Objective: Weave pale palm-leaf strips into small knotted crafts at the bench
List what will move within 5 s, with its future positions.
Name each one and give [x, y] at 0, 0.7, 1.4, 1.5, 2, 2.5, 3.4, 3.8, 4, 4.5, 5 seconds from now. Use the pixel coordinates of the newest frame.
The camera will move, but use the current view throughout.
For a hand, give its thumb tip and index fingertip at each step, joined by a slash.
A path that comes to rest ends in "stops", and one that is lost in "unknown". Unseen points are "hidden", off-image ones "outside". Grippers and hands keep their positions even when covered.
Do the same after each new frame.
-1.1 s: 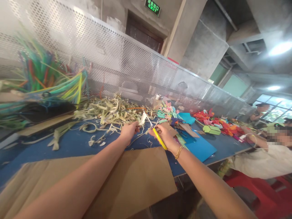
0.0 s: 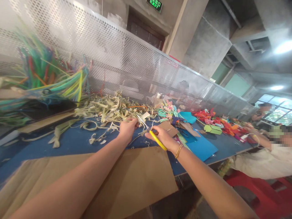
scissors with yellow and red handles: [152, 133] [154, 125] [141, 136] stops
pale palm-leaf strip: [137, 122] [129, 120] [133, 116] [133, 116] [136, 114] [131, 115] [132, 115] stops
left hand: [138, 120]/[136, 124] [135, 119]/[131, 113] [135, 131]/[142, 129] [135, 129]/[142, 127] [136, 116]/[136, 113] [132, 115]/[132, 116] [132, 116]/[128, 115] [132, 114]/[129, 116] [132, 114]/[129, 116] [136, 115]/[134, 115] [136, 117]/[133, 115]
right hand: [146, 137]/[149, 134] [151, 127]/[154, 124] [149, 125]/[150, 127] [149, 124]/[150, 125] [146, 111]/[146, 112] [133, 116]/[133, 115] [132, 118]/[134, 116] [133, 117]/[133, 115] [133, 117]/[133, 115] [136, 115]/[137, 117] [135, 115]/[137, 113]

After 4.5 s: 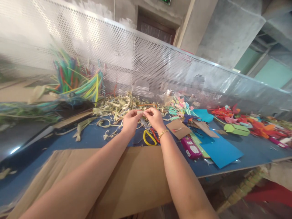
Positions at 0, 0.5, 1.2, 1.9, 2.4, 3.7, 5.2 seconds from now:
pale palm-leaf strip: [142, 113] [141, 113] [143, 114] [142, 114] [143, 114] [132, 108] [136, 109]
left hand: [143, 113]/[142, 113] [143, 114]/[141, 113] [140, 113]/[140, 112] [142, 113]/[140, 117] [138, 111]/[139, 116] [129, 108]/[131, 109] [135, 111]/[134, 107]
right hand: [144, 113]/[145, 114] [144, 113]/[145, 111] [145, 114]/[145, 113] [144, 112]/[145, 116] [146, 112]/[146, 115] [141, 111]/[142, 113] [153, 107]/[151, 107]

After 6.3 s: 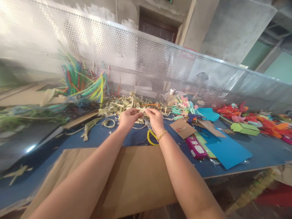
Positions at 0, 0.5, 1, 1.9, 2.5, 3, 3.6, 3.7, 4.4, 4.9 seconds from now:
left hand: [144, 114]/[140, 112] [141, 112]/[141, 111] [146, 114]/[145, 115] [143, 111]/[141, 112] [143, 111]/[140, 114] [144, 114]/[142, 117] [147, 115]/[141, 116] [147, 115]/[141, 116] [145, 115]/[140, 118] [146, 118]/[141, 119]
right hand: [145, 110]/[144, 110] [149, 109]/[148, 109] [147, 109]/[146, 110] [146, 110]/[146, 111] [144, 111]/[145, 112] [145, 112]/[145, 112] [145, 112]/[146, 114] stops

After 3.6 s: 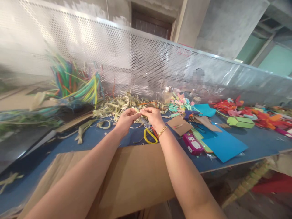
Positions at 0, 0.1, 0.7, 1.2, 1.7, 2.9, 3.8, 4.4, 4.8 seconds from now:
pale palm-leaf strip: [139, 112] [139, 112] [140, 112] [140, 114] [142, 115] [131, 111] [139, 116] [140, 118] [142, 114]
left hand: [142, 114]/[137, 115] [142, 114]/[136, 115] [140, 114]/[136, 117] [141, 117]/[136, 119] [139, 117]/[135, 120] [131, 107]/[129, 108] [137, 115]/[136, 115] [143, 123]/[140, 125] [140, 114]/[139, 116]
right hand: [140, 111]/[142, 113] [141, 111]/[142, 113] [141, 112]/[142, 114] [141, 113]/[141, 114] [149, 107]/[148, 108] [148, 111]/[148, 112] [148, 108]/[148, 109] [141, 115]/[141, 116] [143, 115]/[143, 116]

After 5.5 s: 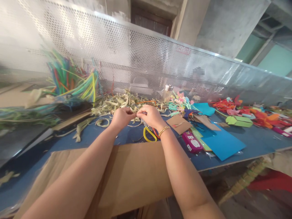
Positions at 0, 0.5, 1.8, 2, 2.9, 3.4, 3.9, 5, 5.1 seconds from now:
left hand: [137, 115]/[132, 119] [138, 112]/[136, 115] [138, 109]/[135, 113] [138, 109]/[137, 112] [130, 112]/[131, 113] [135, 112]/[132, 115] [138, 115]/[137, 114] stops

